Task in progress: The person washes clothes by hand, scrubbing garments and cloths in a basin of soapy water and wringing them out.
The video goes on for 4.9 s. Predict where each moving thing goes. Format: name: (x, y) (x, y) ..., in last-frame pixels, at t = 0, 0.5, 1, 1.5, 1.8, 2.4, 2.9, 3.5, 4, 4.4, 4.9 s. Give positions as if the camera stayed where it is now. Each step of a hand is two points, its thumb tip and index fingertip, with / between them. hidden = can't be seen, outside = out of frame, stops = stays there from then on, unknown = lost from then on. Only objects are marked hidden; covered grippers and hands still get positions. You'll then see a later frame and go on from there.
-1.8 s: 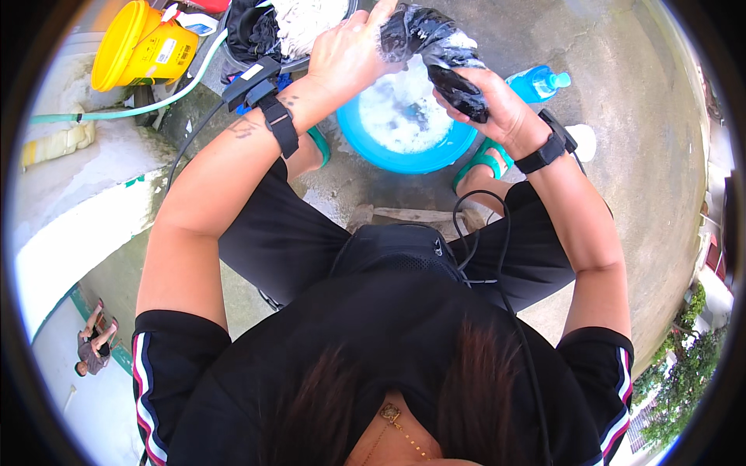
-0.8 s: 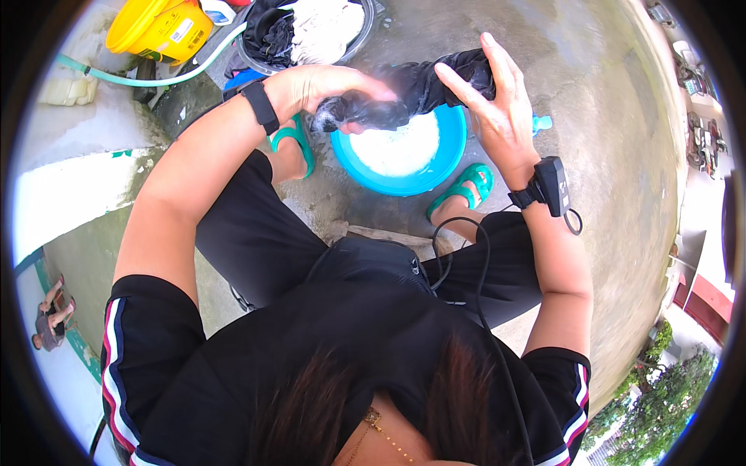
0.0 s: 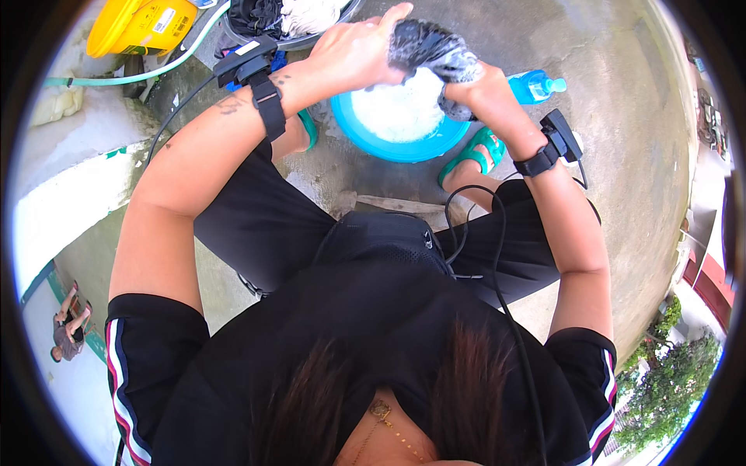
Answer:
black garment: (437, 56) (476, 38) outside outside stops
blue cloth: (233, 70) (233, 70) (233, 70) (233, 70) (233, 70) (232, 67) (215, 49) (100, 63) (353, 64) (402, 78) (394, 71)
pink and gray cloth: hidden hidden (218, 43) (218, 43) hidden hidden hidden (133, 102) (382, 53) (374, 84) (372, 81)
left hand: (398, 74)/(406, 12) (446, 33)/outside (374, 19)/outside (242, 69)/(228, 56) (260, 76)/(243, 42) (257, 61)/(249, 55) (227, 51)/(228, 42) (133, 47)/(137, 33) (347, 40)/(344, 32) (374, 100)/(367, 88) (385, 85)/(372, 83)
right hand: (449, 90)/(451, 75) (471, 52)/(454, 54) (445, 51)/(449, 26) (442, 81)/(432, 73) (445, 90)/(437, 82) (435, 81)/(421, 75) (457, 73)/(437, 62) (450, 69)/(430, 60) (467, 92)/(456, 84) (431, 114)/(428, 110) (391, 104)/(396, 96)

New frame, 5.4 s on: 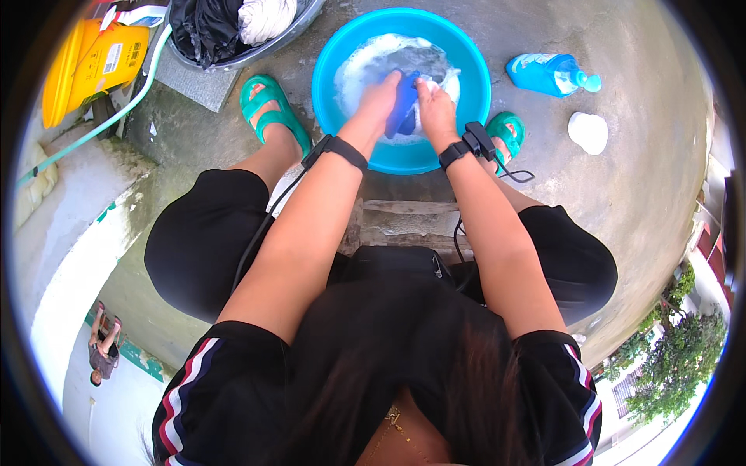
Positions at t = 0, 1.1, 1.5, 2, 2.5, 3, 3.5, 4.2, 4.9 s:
blue cloth: (403, 103) (354, 107) (355, 110) (412, 104) stops
pink and gray cloth: hidden (398, 106) (392, 87) (410, 87) (413, 103) (409, 63) (386, 64) (407, 99) (375, 107)
left hand: (396, 75)/(406, 84) (411, 99)/(422, 94) (390, 82)/(404, 81) (401, 90)/(418, 94) (388, 87)/(397, 86) (357, 66)/(351, 58) (376, 82)/(368, 81) (393, 72)/(405, 69) (385, 80)/(394, 79)
right hand: (420, 84)/(424, 91) (381, 125)/(394, 107) (393, 92)/(393, 75) (405, 84)/(405, 80) (452, 90)/(437, 84) (479, 85)/(481, 83) (423, 71)/(436, 61) (413, 73)/(417, 75) (361, 116)/(367, 109)

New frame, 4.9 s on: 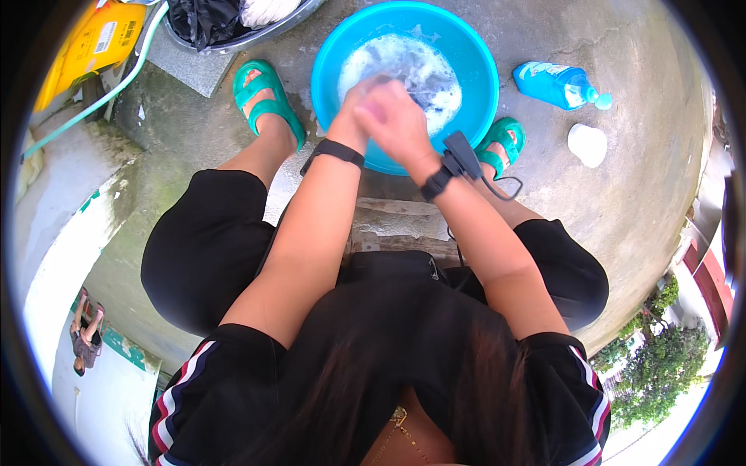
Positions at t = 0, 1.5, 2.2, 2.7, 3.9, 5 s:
pink and gray cloth: (379, 103) (407, 71) (391, 88) (400, 72) (407, 111) (378, 102)
blue pump soap bottle: (557, 86) (557, 86) (557, 86) (557, 86) (557, 86) (570, 76)
left hand: (390, 75)/(399, 75) (384, 72)/(384, 60) (385, 72)/(397, 71) (372, 87)/(367, 71) (392, 70)/(400, 75) (359, 81)/(356, 89)
right hand: (365, 111)/(372, 104) (431, 63)/(440, 45) (372, 90)/(383, 84) (424, 63)/(435, 41) (413, 89)/(416, 75) (614, 75)/(615, 72)

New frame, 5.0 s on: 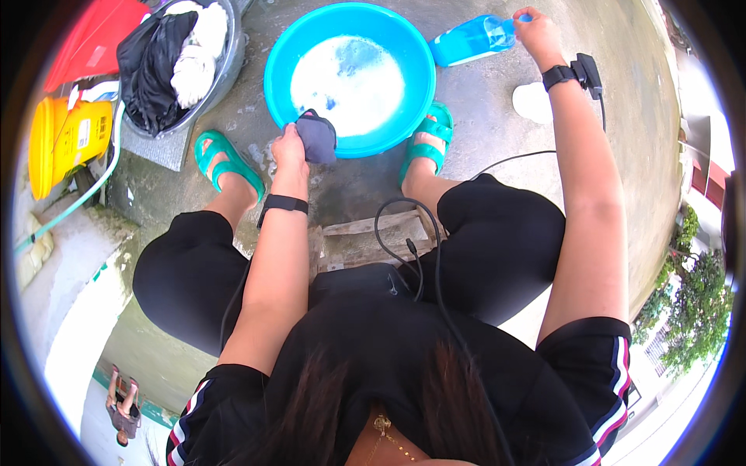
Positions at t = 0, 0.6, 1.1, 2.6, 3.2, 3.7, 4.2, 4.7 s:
pink and gray cloth: (315, 136) (310, 111) (306, 97) outside outside (374, 21) (363, 57) outside
blue pump soap bottle: (476, 41) (478, 18) hidden (519, 10) stops
small white tub: (533, 103) (533, 103) (537, 105) (501, 98) stops
left hand: (291, 123)/(294, 130) (291, 92)/(294, 99) (284, 84)/(278, 83) unknown
right hand: (520, 19)/(522, 16) outside (523, 111)/(533, 109) outside outside (489, 3)/outside (472, 28)/(464, 16) (339, 68)/(320, 47)

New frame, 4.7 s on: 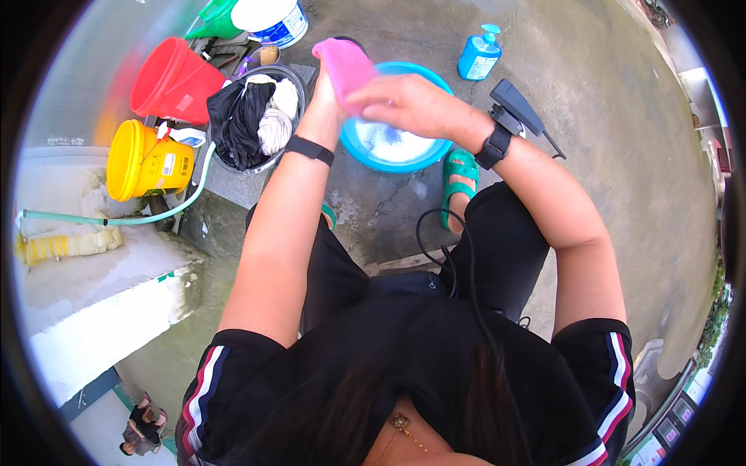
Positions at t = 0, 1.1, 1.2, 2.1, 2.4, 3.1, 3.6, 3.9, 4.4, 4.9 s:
pink and gray cloth: (346, 70) (349, 91) (350, 91) (374, 76) (377, 61) (368, 48) (371, 65) (372, 59) (398, 60) (379, 71)
left hand: (354, 46)/(330, 38) (344, 69)/(359, 67) (346, 69)/(361, 68) (351, 47)/(383, 40) (352, 44)/(379, 37) (348, 37)/(384, 32) (340, 39)/(384, 31) (335, 35)/(372, 25) (375, 45)/(404, 49) (374, 63)/(395, 63)
right hand: (374, 104)/(363, 95) (494, 140)/(491, 139) (496, 139)/(493, 138) (380, 67)/(380, 49) (350, 65)/(363, 47) (347, 82)/(374, 47) (415, 47)/(394, 46) (417, 62)/(402, 68) (397, 45)/(408, 36) (372, 81)/(378, 65)

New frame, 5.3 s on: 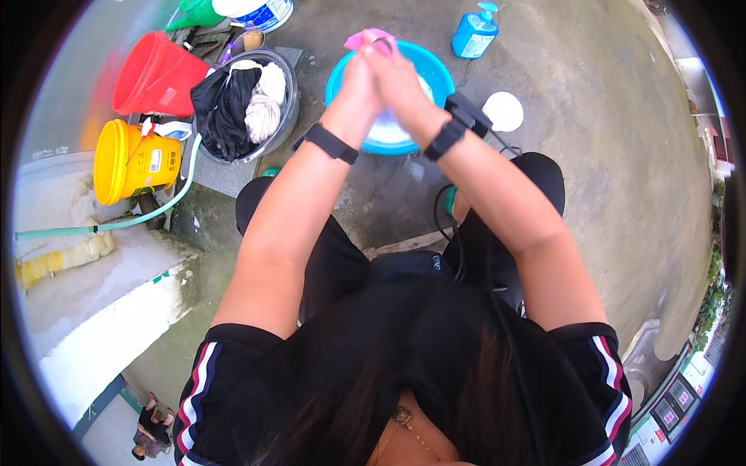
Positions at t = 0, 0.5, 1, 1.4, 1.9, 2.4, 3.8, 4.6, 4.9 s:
pink and gray cloth: (372, 44) (395, 52) (366, 54) (385, 44) (368, 48) (395, 50) (393, 63) (381, 51) (401, 72)
left hand: (377, 39)/(393, 35) (395, 41)/(410, 38) (367, 43)/(381, 41) (366, 41)/(381, 18) (334, 18)/(348, 12) (387, 41)/(395, 43) (372, 30)/(385, 36) (345, 18)/(361, 18) (388, 33)/(400, 41)
right hand: (376, 48)/(372, 40) (398, 32)/(392, 25) (372, 43)/(368, 33) (440, 26)/(417, 21) (393, 63)/(391, 52) (395, 36)/(403, 35) (408, 21)/(405, 35) (396, 19)/(392, 19) (397, 23)/(406, 29)

